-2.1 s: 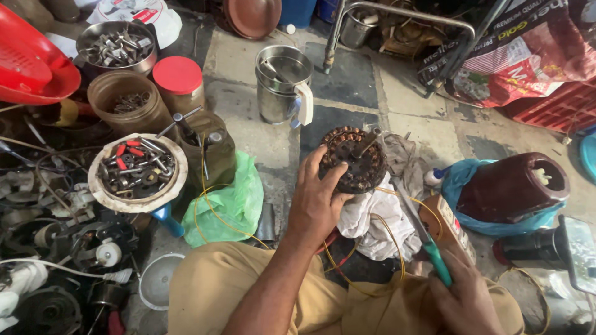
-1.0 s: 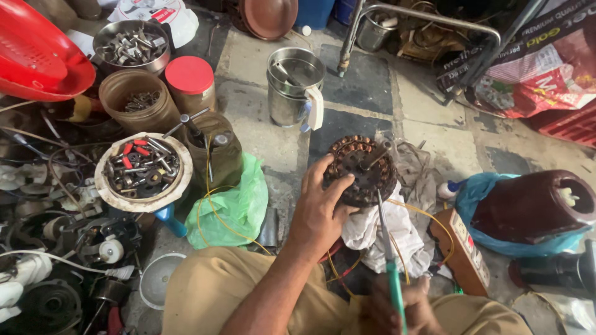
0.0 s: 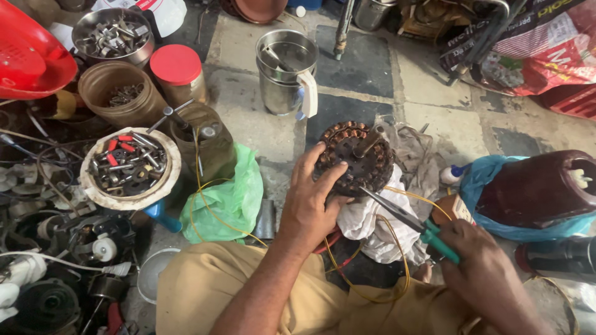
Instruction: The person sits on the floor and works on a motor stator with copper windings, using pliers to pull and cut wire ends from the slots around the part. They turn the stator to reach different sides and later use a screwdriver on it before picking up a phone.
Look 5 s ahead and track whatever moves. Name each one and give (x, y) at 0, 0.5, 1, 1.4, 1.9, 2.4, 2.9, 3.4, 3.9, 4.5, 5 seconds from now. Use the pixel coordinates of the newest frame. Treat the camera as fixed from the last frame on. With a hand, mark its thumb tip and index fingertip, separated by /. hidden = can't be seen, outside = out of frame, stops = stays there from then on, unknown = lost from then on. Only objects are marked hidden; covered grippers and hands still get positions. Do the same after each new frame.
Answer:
motor stator with copper windings: (356, 159) (354, 160) (351, 160) (349, 159) (349, 162) (343, 159) stops
green-handled long-nose pliers: (424, 230) (424, 220) (384, 240) (379, 259) (426, 237) (409, 226) (400, 230) (395, 232) (392, 233) stops
left hand: (346, 202)/(345, 165) (344, 202)/(344, 166) (342, 200)/(338, 165) (343, 199)/(339, 162) (342, 201)/(340, 165) (342, 200)/(359, 183) (337, 210)/(346, 200) (342, 207)/(355, 188) (341, 207)/(352, 197) (345, 205)/(352, 193) (353, 201)/(352, 194)
right hand: (443, 261)/(436, 238) (447, 249)/(438, 235) (406, 273)/(401, 273) (398, 299)/(384, 297) (407, 278)/(408, 274) (401, 265)/(397, 258) (398, 266)/(390, 264) (398, 269)/(390, 264) stops

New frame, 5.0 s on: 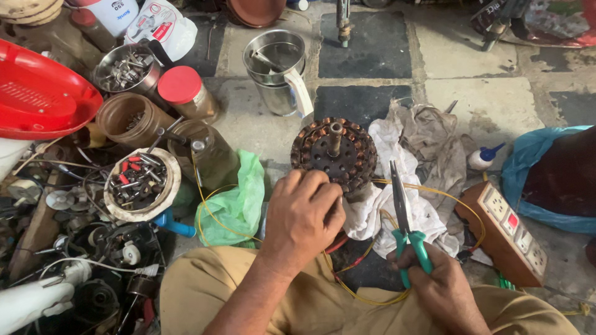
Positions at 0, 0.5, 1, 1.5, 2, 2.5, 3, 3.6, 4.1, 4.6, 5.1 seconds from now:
motor stator with copper windings: (333, 155) (333, 154) (333, 154) (332, 154) (323, 152) (321, 148) (331, 156) stops
green-handled long-nose pliers: (405, 231) (455, 222) (372, 248) (460, 230) (403, 232) (398, 245) (389, 255) (385, 257) (389, 244) (379, 264) (379, 264)
left hand: (338, 201)/(336, 194) (316, 190)/(327, 177) (293, 217)/(301, 210) (332, 200)/(334, 179) (321, 195)/(322, 182) (317, 186)/(316, 183) (325, 211)/(337, 179) (320, 213)/(326, 180) (307, 212)/(300, 178) (276, 199)/(266, 179) (325, 222)/(320, 205)
right hand: (413, 270)/(404, 267) (430, 266)/(429, 254) (409, 266)/(395, 237) (435, 241)/(433, 231) (380, 254)/(395, 237) (381, 247)/(387, 234) (385, 244)/(388, 230) (387, 245)/(389, 231) (383, 250)/(380, 235) (392, 240)/(390, 226) (376, 230)/(382, 225)

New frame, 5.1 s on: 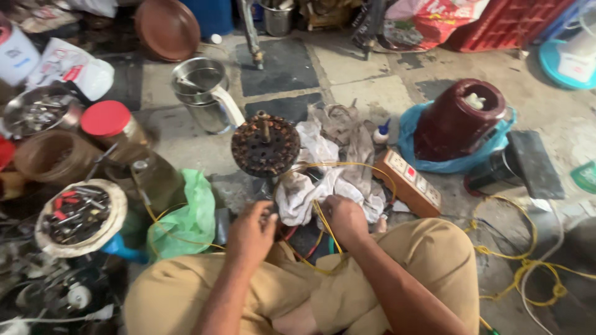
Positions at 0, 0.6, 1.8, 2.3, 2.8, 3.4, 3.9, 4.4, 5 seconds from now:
white cloth rag: (324, 184) (340, 198) (313, 202) stops
left hand: (276, 213)/(268, 199) (366, 252)/(357, 227) (274, 240)/(264, 226) (265, 196)/(224, 149) (291, 186)/(233, 127) (293, 188)/(231, 128) (294, 189)/(231, 128) (294, 188)/(231, 128) (294, 188)/(236, 129)
right hand: (321, 212)/(324, 207) (363, 219)/(351, 213) (422, 327)/(421, 300) (453, 267)/(454, 256) unknown

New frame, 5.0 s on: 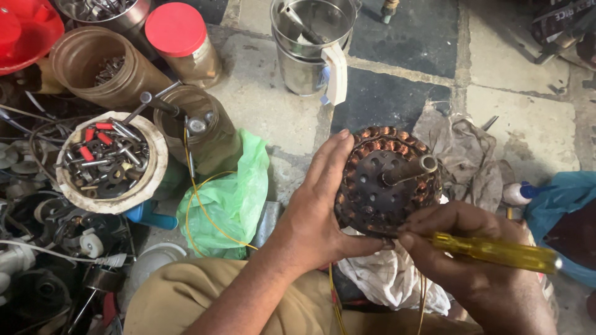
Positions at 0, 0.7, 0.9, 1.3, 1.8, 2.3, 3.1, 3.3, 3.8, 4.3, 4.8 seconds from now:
yellow-handled screwdriver: (470, 247) (470, 246) (450, 248) (588, 223) (518, 195) (482, 181) (485, 183) (488, 188) (479, 180) stops
left hand: (385, 247)/(344, 131) (383, 243)/(342, 128) (383, 244)/(343, 129) (370, 246)/(339, 130) (318, 156)/(331, 142) (321, 163)/(339, 158) (316, 162)/(339, 158) (317, 163)/(341, 159) (316, 163)/(342, 162) (318, 162)/(343, 160) (326, 169)/(346, 160)
right hand: (407, 244)/(417, 239) (411, 241)/(421, 235) (405, 238)/(416, 231) (558, 186)/(557, 188) (516, 177)/(499, 169) (480, 180)/(483, 169) (498, 184)/(488, 182) (511, 179)/(483, 185) (498, 180)/(484, 179) (490, 181)/(474, 174) (497, 181)/(475, 176)

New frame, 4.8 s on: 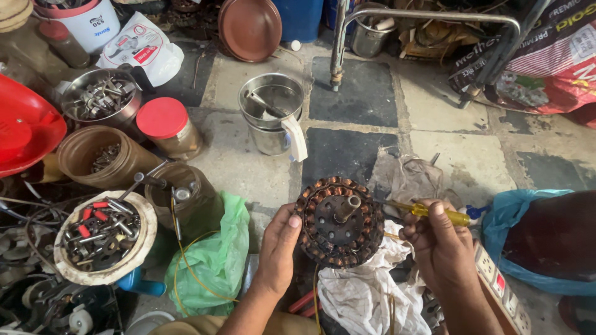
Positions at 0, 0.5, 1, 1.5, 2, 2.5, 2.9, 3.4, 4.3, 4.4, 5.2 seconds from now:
yellow-handled screwdriver: (426, 210) (430, 221) (429, 221) (429, 221) (441, 231) (423, 256) (389, 259) (395, 253) (399, 251) (396, 251) (385, 255)
right hand: (440, 208)/(424, 206) (446, 209)/(425, 214) (444, 209)/(426, 215) (444, 209)/(425, 216) (435, 227)/(429, 225) (409, 246)/(412, 239) (369, 258)/(371, 249) (378, 250)/(381, 242) (381, 246)/(383, 240) (379, 248)/(383, 242) (366, 255)/(375, 241)

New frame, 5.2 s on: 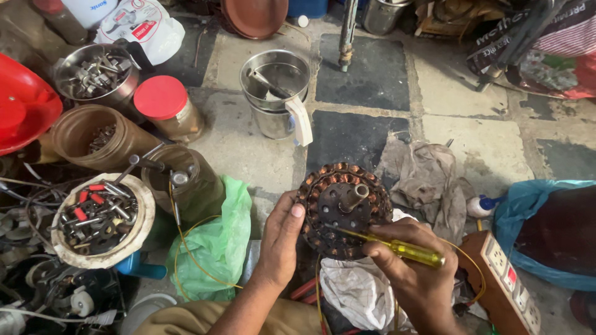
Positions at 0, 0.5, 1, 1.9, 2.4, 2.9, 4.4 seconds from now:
yellow-handled screwdriver: (391, 246) (396, 247) (396, 245) (396, 245) (398, 249) (394, 243) (443, 233)
left hand: (298, 207)/(315, 196) (299, 206)/(316, 196) (298, 206)/(315, 196) (297, 207)/(315, 197) (298, 207)/(315, 197) (298, 207)/(315, 197) (300, 209)/(304, 187)
right hand: (372, 246)/(381, 232) (375, 244)/(382, 230) (371, 242)/(380, 228) (365, 247)/(371, 230) (368, 249)/(371, 236) (374, 249)/(375, 236) (448, 232)/(441, 230)

